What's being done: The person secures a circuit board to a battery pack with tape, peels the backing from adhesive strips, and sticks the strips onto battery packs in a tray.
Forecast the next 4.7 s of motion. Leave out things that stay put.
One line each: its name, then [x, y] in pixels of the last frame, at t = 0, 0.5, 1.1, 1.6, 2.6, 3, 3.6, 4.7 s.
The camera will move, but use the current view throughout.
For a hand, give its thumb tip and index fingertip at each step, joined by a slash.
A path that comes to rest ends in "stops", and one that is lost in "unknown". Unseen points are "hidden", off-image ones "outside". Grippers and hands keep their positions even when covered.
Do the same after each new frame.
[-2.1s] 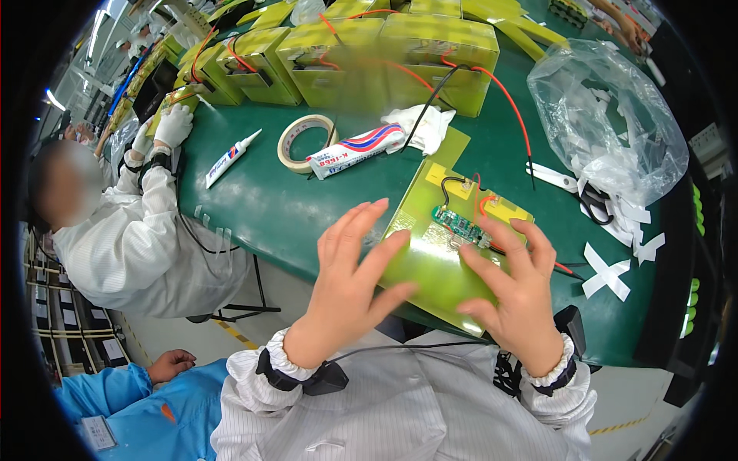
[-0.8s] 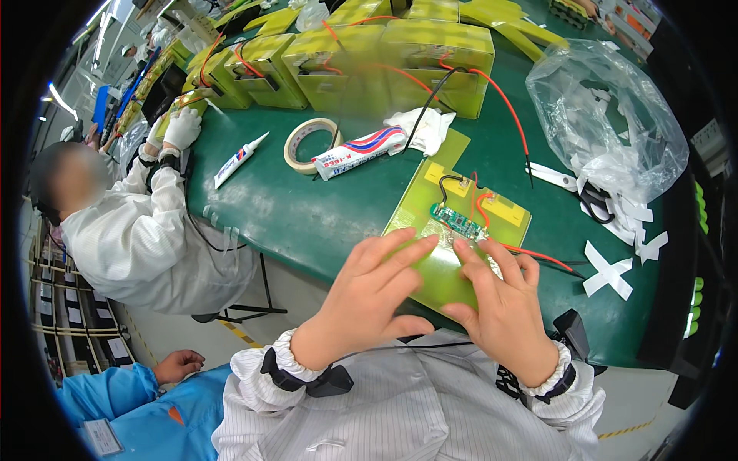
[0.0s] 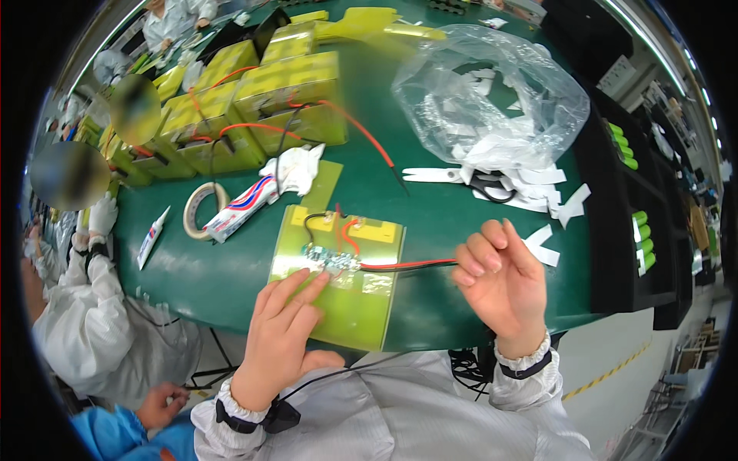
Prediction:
left hand: [349, 361]/[306, 323] [193, 269]/[190, 271] [226, 170]/[265, 169] [310, 189]/[304, 170] [302, 187]/[292, 188] [300, 187]/[291, 185] [300, 178]/[296, 178] [287, 182]/[274, 186]
right hand: [509, 224]/[502, 246] [604, 180]/[592, 180] [324, 174]/[337, 180] [318, 164]/[322, 168] [321, 156]/[328, 151] [319, 153]/[317, 149] [310, 167]/[313, 162] [299, 170]/[298, 160]

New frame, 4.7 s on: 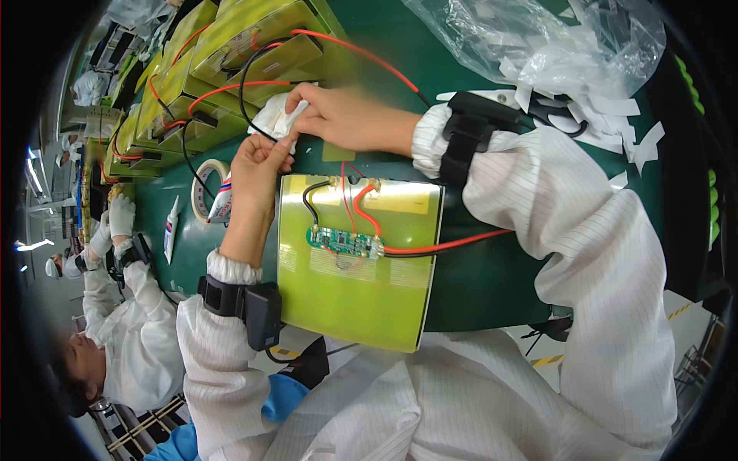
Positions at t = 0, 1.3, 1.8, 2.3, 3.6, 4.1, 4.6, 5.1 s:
left hand: [287, 140]/[272, 149] [228, 311]/[250, 273] [235, 314]/[258, 268] [253, 273]/[246, 243] [324, 324]/[285, 332] [315, 362]/[286, 376] [321, 356]/[279, 383] [326, 369]/[286, 397]
right hand: [292, 125]/[290, 112] [451, 345]/[449, 297] [456, 337]/[453, 298] [397, 327]/[384, 256] [340, 256]/[300, 241] [320, 350]/[290, 328] [316, 345]/[296, 305] [338, 363]/[326, 323]

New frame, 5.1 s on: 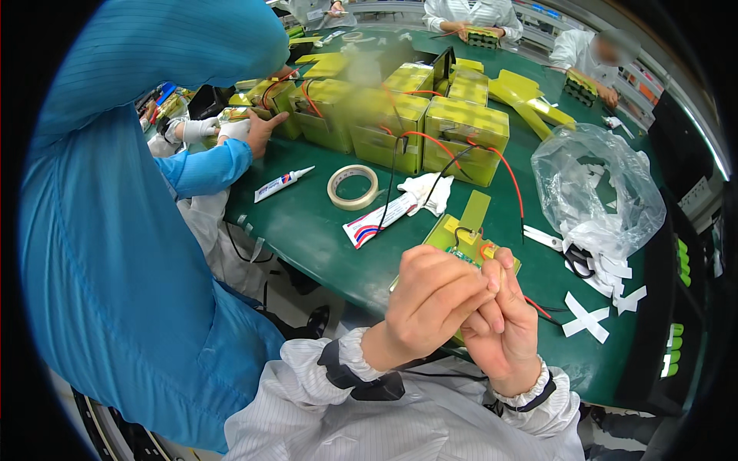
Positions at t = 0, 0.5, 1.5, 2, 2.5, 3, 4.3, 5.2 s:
left hand: [485, 288]/[484, 278] [488, 299]/[489, 295] [607, 375]/[615, 384] [626, 391]/[637, 393] [621, 399]/[626, 399] [630, 421]/[637, 423] [626, 437]/[636, 435] [624, 444]/[641, 431]
right hand: [506, 276]/[507, 259] [511, 285]/[516, 273] [626, 384]/[627, 379] [653, 405]/[666, 408] [657, 407]/[667, 407] [648, 454]/[652, 448] [635, 436]/[635, 435] [631, 444]/[634, 437]

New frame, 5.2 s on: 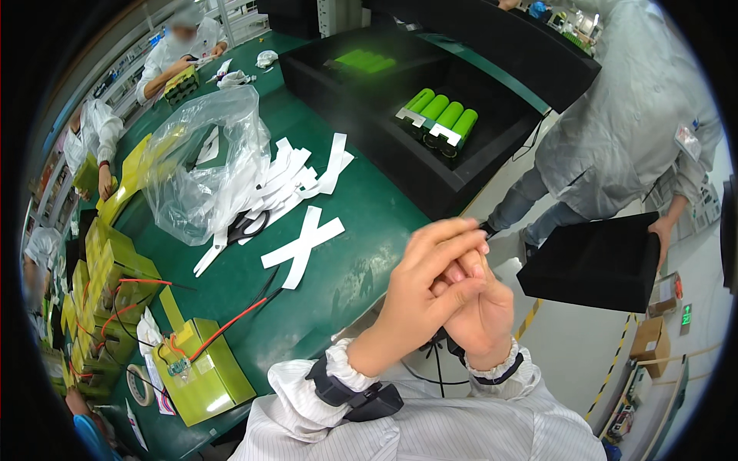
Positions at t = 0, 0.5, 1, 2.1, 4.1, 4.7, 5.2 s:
dark green adhesive strip: hidden hidden hidden hidden hidden [248, 130] [197, 334]
white-backed adhesive strip: hidden hidden hidden hidden hidden [248, 130] [196, 336]
white backing paper strip: hidden hidden hidden hidden hidden [236, 135] [166, 369]
left hand: [477, 275]/[479, 241] [467, 285]/[478, 245] [457, 294]/[453, 257] [398, 285]/[394, 279] [214, 445]/[209, 446] [209, 446]/[203, 445] [174, 377]/[159, 340]
right hand: [491, 261]/[486, 249] [479, 266]/[478, 260] [445, 275]/[448, 267] [412, 261]/[417, 257] [246, 148]/[254, 123] [238, 126]/[235, 127] [196, 332]/[199, 333]

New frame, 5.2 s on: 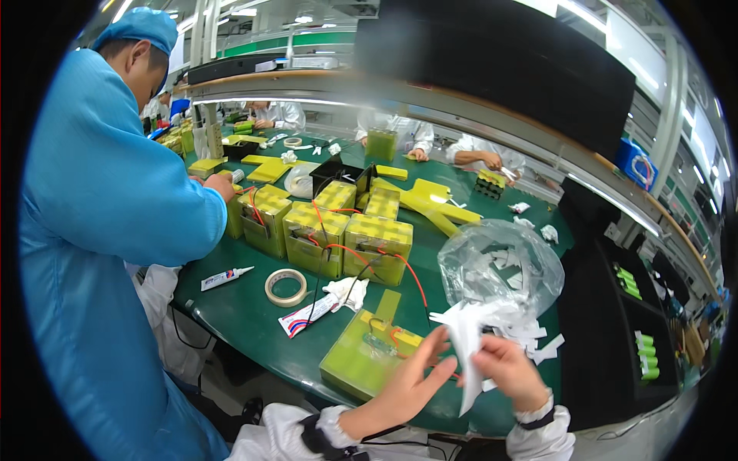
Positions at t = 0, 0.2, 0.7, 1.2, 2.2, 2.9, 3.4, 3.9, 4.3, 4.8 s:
dark green adhesive strip: [467, 355] [483, 355] [514, 393] [518, 372] [520, 370] [520, 379] [496, 373] [532, 353] [630, 363] [672, 317]
white-backed adhesive strip: [464, 355] [477, 354] [506, 392] [512, 374] [513, 373] [503, 378] [488, 378] [523, 340] [626, 348] hidden
white backing paper strip: [467, 355] [488, 357] [531, 390] [534, 362] [536, 359] [523, 370] [533, 395] [547, 361] hidden hidden
left hand: [451, 360]/[445, 330] [478, 348]/[490, 350] [519, 388]/[523, 394] [522, 373]/[520, 387] [524, 369]/[524, 386] [529, 375]/[523, 391] [492, 345]/[508, 350] [543, 321]/[534, 326] [650, 339]/[637, 340] [678, 318]/[672, 303]
right hand: [474, 355]/[463, 355] [487, 370]/[479, 382] [537, 382]/[533, 380] [536, 365]/[530, 367] [532, 377]/[536, 362] [537, 376]/[540, 371] [575, 410]/[580, 408] [561, 379]/[564, 368] [602, 405]/[608, 398] [656, 383]/[654, 381]

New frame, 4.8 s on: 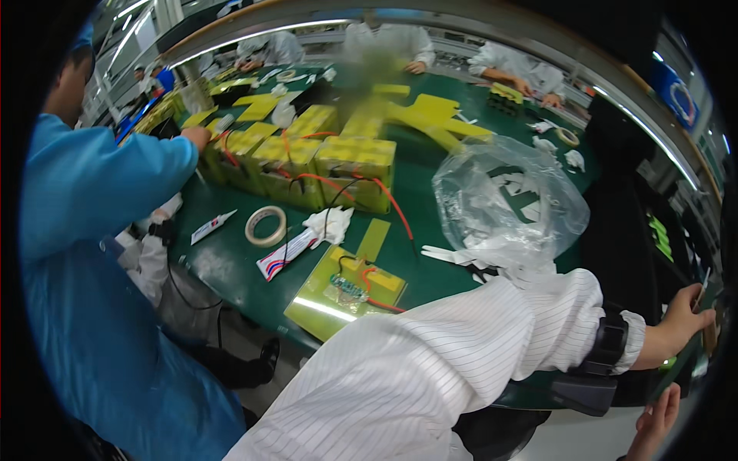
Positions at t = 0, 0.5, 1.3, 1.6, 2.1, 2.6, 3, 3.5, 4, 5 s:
green cylindrical-cell battery pack: [669, 337] [669, 337] [669, 337] [669, 337] [669, 337] [669, 337] [669, 337] [665, 333] [677, 323] [687, 333]
dark green adhesive strip: [703, 309] [685, 322] [662, 335] [664, 333] [659, 338] [657, 334] [657, 328] [656, 331] [675, 321] hidden
left hand: [710, 315]/[707, 289] [702, 293]/[703, 272] [661, 297]/[657, 289] [662, 297]/[657, 294] [658, 299]/[655, 298] [655, 296]/[653, 295] [656, 299]/[651, 295] [658, 302]/[649, 301] [688, 271]/[674, 284] [708, 296]/[701, 315]

